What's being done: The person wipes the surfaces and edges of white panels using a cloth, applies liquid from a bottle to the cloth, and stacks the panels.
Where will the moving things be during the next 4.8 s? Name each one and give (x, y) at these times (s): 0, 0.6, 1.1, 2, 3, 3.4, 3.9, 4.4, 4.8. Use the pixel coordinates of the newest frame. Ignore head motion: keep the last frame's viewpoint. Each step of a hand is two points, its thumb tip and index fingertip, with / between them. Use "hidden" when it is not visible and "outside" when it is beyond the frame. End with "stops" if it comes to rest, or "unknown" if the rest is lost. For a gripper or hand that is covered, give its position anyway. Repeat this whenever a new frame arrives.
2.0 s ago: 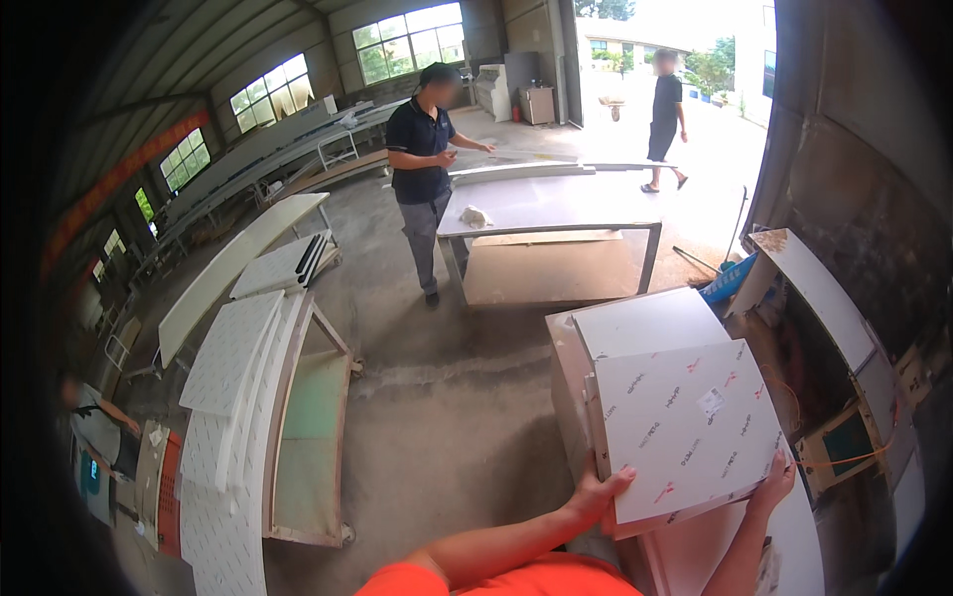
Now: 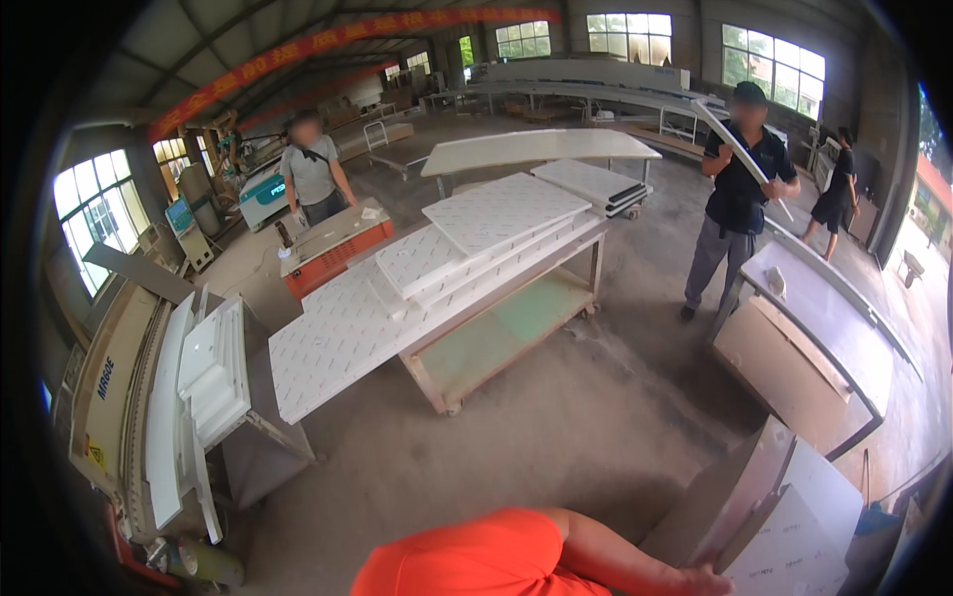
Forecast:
stack of white panels with printed film: (785, 563) (781, 568) (768, 588) (766, 588) (765, 589) (768, 588) (768, 584) (776, 574) (776, 575)
left hand: (739, 587)/(736, 557) (736, 589)/(729, 559) (718, 584)/(719, 565) (716, 583)/(715, 566) (720, 587)/(715, 572) (720, 586)/(716, 568) (723, 582)/(721, 561) (726, 581)/(720, 553) (724, 581)/(720, 553)

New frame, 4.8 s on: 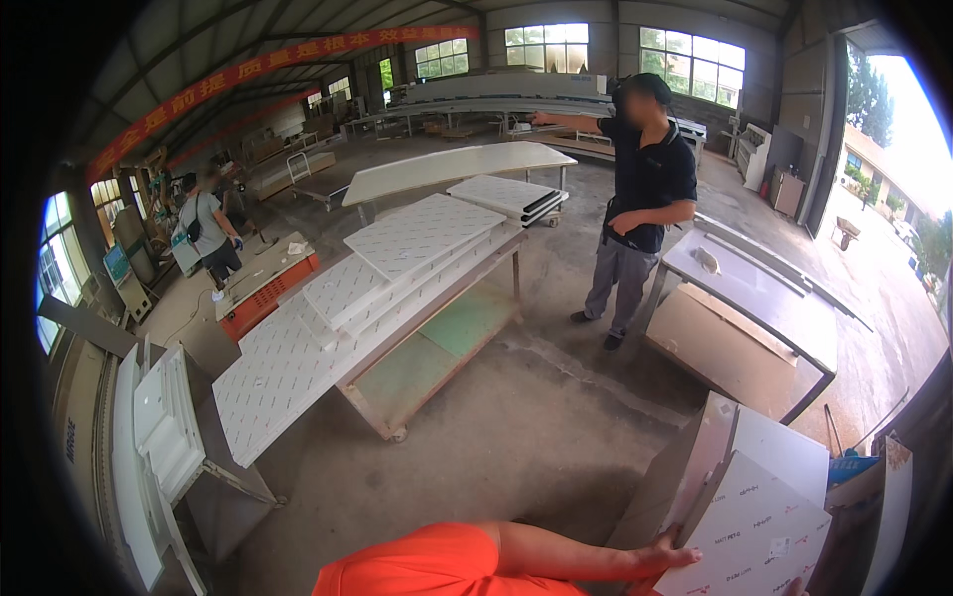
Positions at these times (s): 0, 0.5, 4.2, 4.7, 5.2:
right hand: (799, 581)/outside (798, 580)/outside (789, 590)/(799, 586) (796, 586)/(792, 595) outside/(799, 586)

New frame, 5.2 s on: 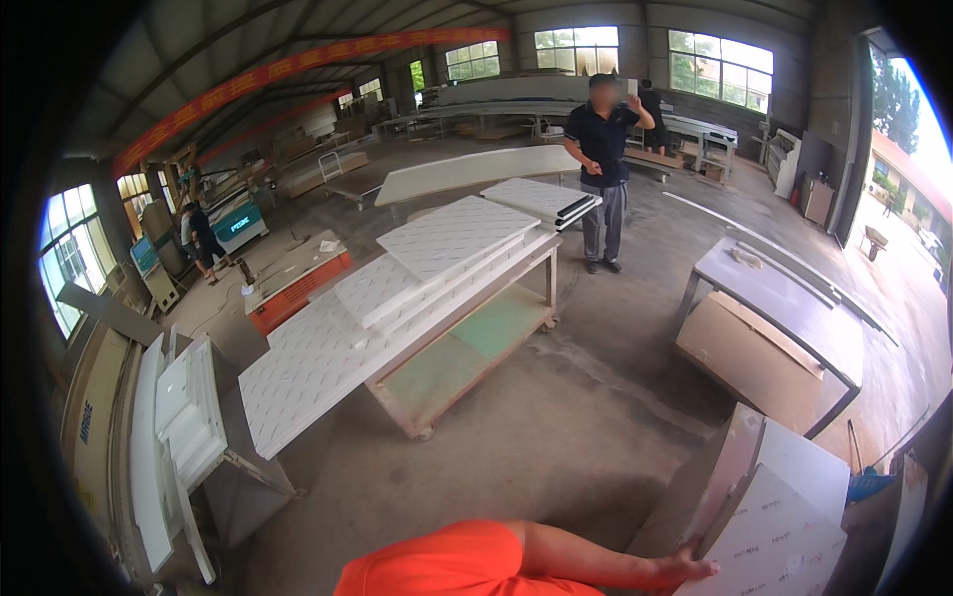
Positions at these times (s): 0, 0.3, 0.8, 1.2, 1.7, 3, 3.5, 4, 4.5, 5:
stack of white panels with printed film: (770, 548) (766, 565) (764, 567) (761, 568) (764, 561) (770, 553) (766, 557) (767, 556) stops
left hand: (735, 552)/(713, 538) (713, 567)/(709, 546) (710, 565)/(714, 563) (704, 565)/(709, 559) (711, 567)/(708, 545) stops

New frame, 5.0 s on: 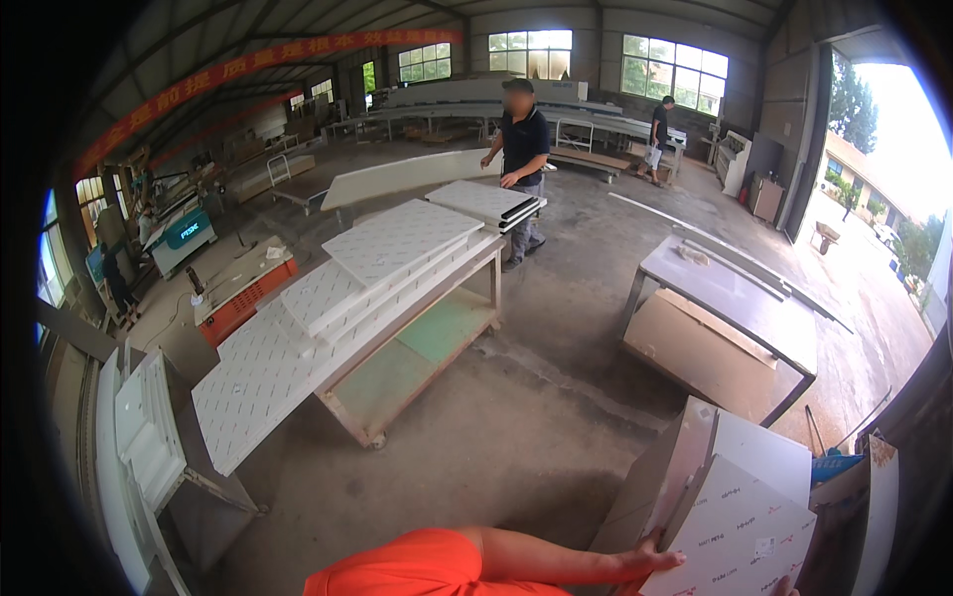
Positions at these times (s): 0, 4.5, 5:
stack of white panels with printed film: (737, 538) (743, 509) (748, 517)

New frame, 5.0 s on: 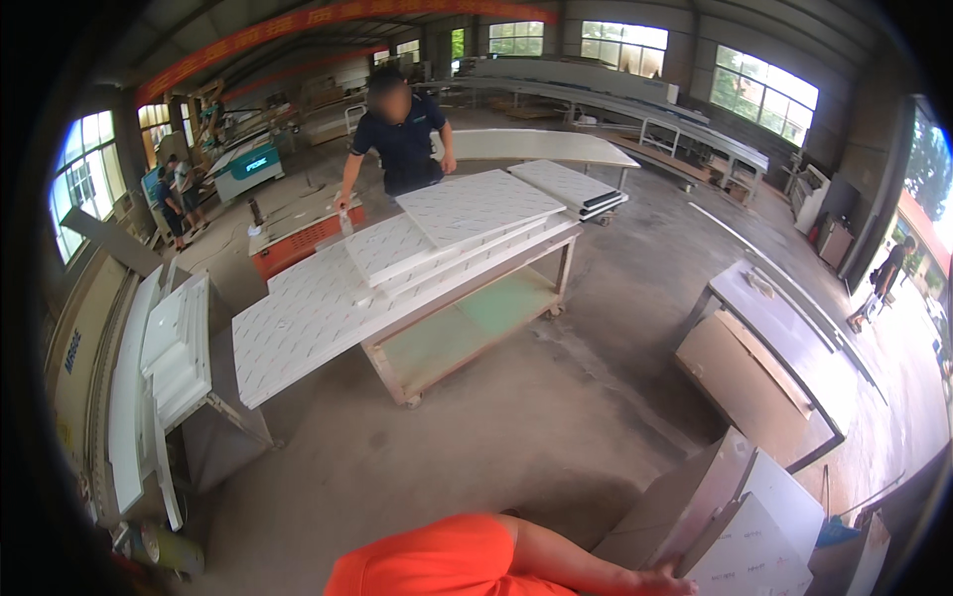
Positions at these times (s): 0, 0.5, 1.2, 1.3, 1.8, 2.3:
stack of white panels with printed film: (752, 562) (740, 575) (733, 595) outside (700, 586) (703, 583)

